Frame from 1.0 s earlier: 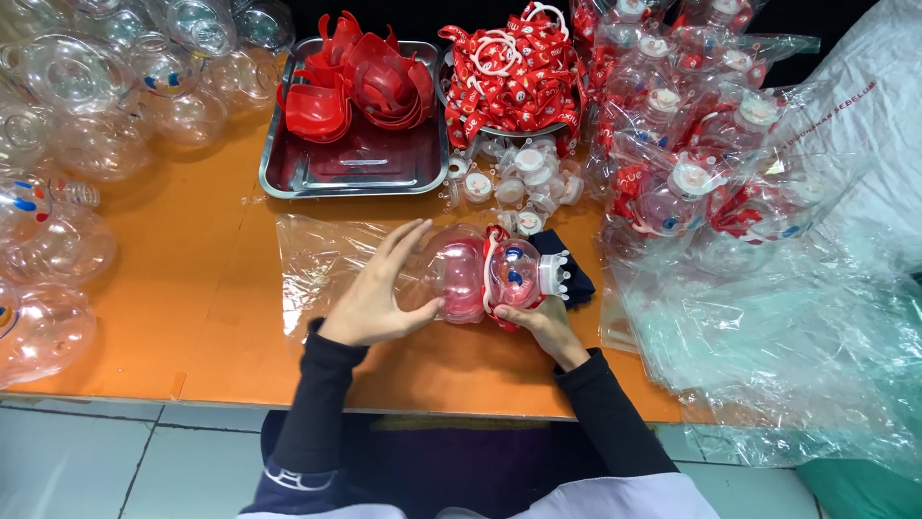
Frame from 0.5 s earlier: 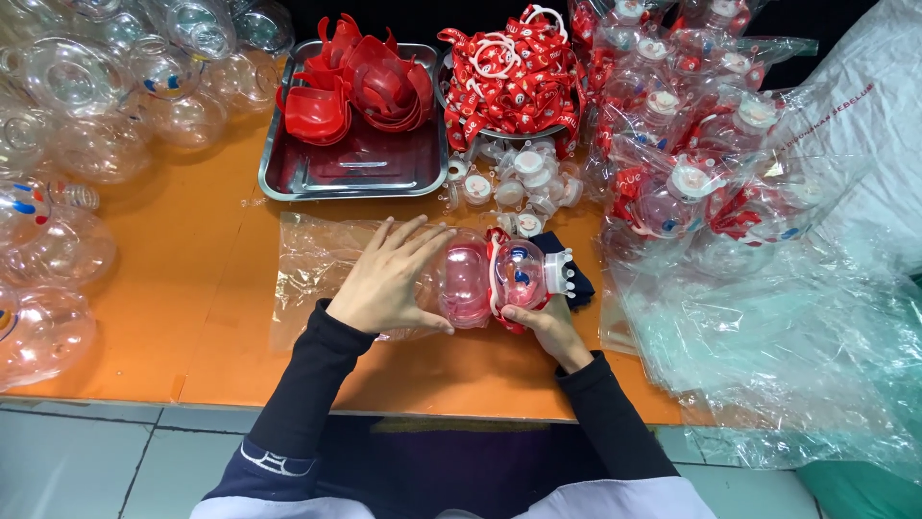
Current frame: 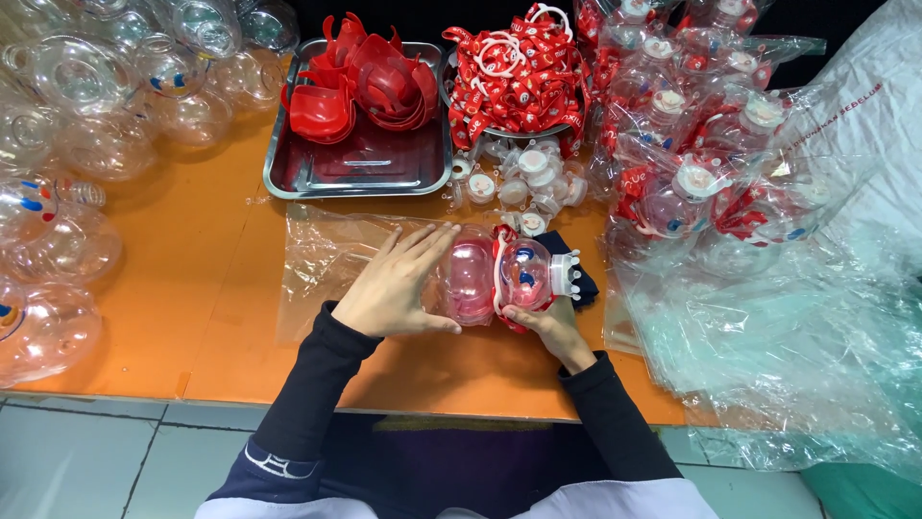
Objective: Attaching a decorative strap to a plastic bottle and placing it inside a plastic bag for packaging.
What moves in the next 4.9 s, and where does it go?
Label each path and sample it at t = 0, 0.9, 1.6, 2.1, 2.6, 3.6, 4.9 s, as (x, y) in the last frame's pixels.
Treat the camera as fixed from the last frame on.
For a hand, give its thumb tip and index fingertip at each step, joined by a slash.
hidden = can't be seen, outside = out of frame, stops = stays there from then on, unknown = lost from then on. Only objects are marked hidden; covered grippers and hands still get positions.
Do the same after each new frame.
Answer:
clear plastic bag: (353, 271) (364, 272) (366, 263) (369, 281) (378, 266) (376, 284) (381, 271)
left hand: (459, 336)/(459, 231) (471, 313)/(465, 221) (482, 309)/(479, 241) (500, 317)/(509, 252) (470, 307)/(479, 239) (507, 295)/(487, 264) (457, 308)/(419, 309)
right hand: (488, 327)/(512, 286) (493, 303)/(509, 269) (523, 285)/(534, 253) (484, 289)/(502, 292) (495, 289)/(514, 288) (514, 300)/(508, 277) (525, 295)/(530, 255)

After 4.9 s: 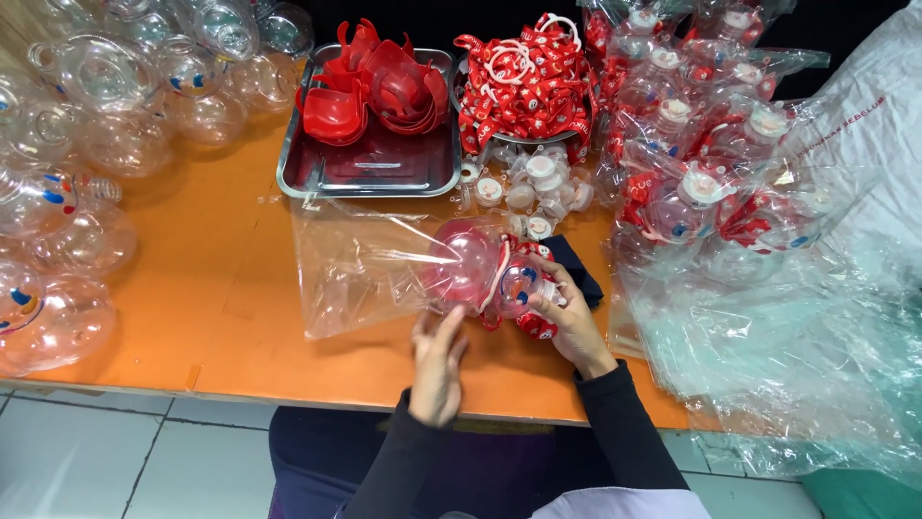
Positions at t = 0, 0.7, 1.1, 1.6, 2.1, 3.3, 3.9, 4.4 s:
clear character bottle with red strap and white crown cap: (494, 275) (502, 275) (508, 283) (512, 286) (499, 280) (490, 279) (504, 289) (487, 280)
clear plastic bag: (392, 267) (390, 260) (395, 255) (396, 244) (399, 228) (422, 257) (414, 259) (422, 255)
left hand: (466, 303)/(427, 305) (492, 223)/(482, 212) (510, 243)/(500, 246) (537, 261)/(525, 225) (482, 287)/(430, 268) (471, 320)/(414, 309) (514, 253)/(506, 239) (540, 272)/(536, 257)
right hand: (533, 293)/(538, 255) (530, 302)/(540, 254) (521, 310)/(533, 258) (527, 297)/(533, 258) (547, 289)/(538, 266) (523, 306)/(530, 273) (513, 311)/(528, 266) (511, 310)/(525, 269)

